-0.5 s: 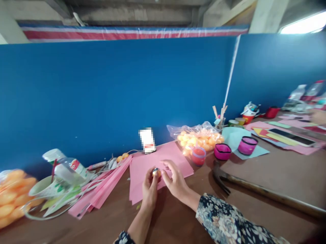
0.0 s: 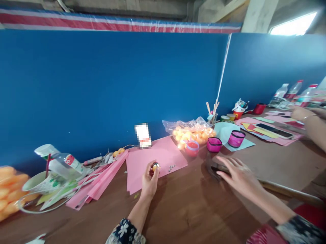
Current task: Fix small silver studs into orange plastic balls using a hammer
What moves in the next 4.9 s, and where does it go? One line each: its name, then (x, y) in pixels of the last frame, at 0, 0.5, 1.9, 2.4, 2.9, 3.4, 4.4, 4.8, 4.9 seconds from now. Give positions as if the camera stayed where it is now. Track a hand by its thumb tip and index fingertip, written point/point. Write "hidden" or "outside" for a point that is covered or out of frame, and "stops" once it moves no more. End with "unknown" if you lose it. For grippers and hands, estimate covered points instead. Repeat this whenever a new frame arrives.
claw hammer with wooden handle: (263, 185) (235, 183) (186, 191) (188, 191) (187, 191) (186, 190) (186, 191) stops
right hand: (221, 171)/(218, 160) (227, 184)/(227, 182) (177, 178)/(176, 181) stops

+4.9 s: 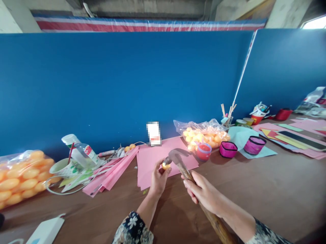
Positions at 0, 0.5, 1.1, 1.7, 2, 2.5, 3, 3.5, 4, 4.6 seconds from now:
claw hammer with wooden handle: (199, 195) (211, 193) (253, 195) (258, 183) (261, 182) (259, 178) stops
right hand: (186, 179)/(185, 181) (197, 175)/(194, 181) (242, 192)/(238, 187) (244, 181)/(240, 174) (246, 177)/(241, 172) (189, 170)/(185, 163) (181, 164)/(180, 167) (187, 161)/(181, 161) (186, 159)/(182, 158) (185, 163)/(182, 160)

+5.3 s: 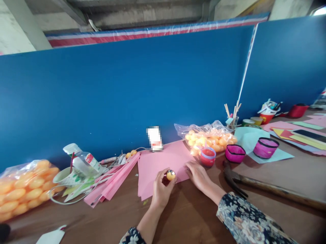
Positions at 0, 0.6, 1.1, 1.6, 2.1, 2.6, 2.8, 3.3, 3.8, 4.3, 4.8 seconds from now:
right hand: (187, 169)/(185, 169) (188, 169)/(189, 168) (193, 163)/(189, 162) (193, 167)/(192, 169) (194, 165)/(189, 166) (193, 167)/(189, 167) (193, 167)/(188, 167) (194, 166)/(187, 162) (194, 166)/(187, 164) stops

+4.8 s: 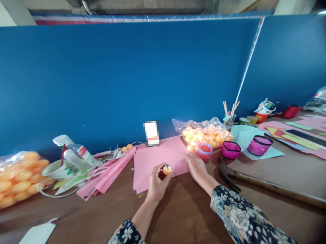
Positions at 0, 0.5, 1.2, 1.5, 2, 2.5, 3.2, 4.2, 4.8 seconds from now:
small silver stud: hidden hidden hidden hidden hidden hidden (182, 161) (176, 164) (173, 165)
right hand: (189, 160)/(185, 161) (188, 160)/(185, 161) (187, 159)/(186, 161) (185, 161)/(183, 163) (188, 161)/(186, 163) (187, 162)/(186, 162) (185, 161)/(187, 163) (178, 166)/(176, 164) (175, 168)/(173, 165)

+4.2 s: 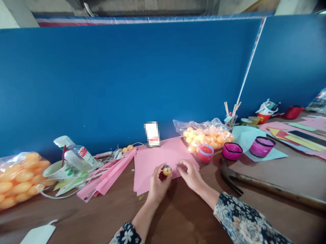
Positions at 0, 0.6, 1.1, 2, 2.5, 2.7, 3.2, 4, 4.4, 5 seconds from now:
small silver stud: (177, 165) (174, 167) (173, 168) (171, 170) (171, 171) (171, 172) hidden hidden hidden hidden
right hand: (179, 167)/(176, 165) (176, 169)/(174, 167) (177, 170)/(173, 169) (174, 169)/(173, 170) (172, 171)/(171, 173) stops

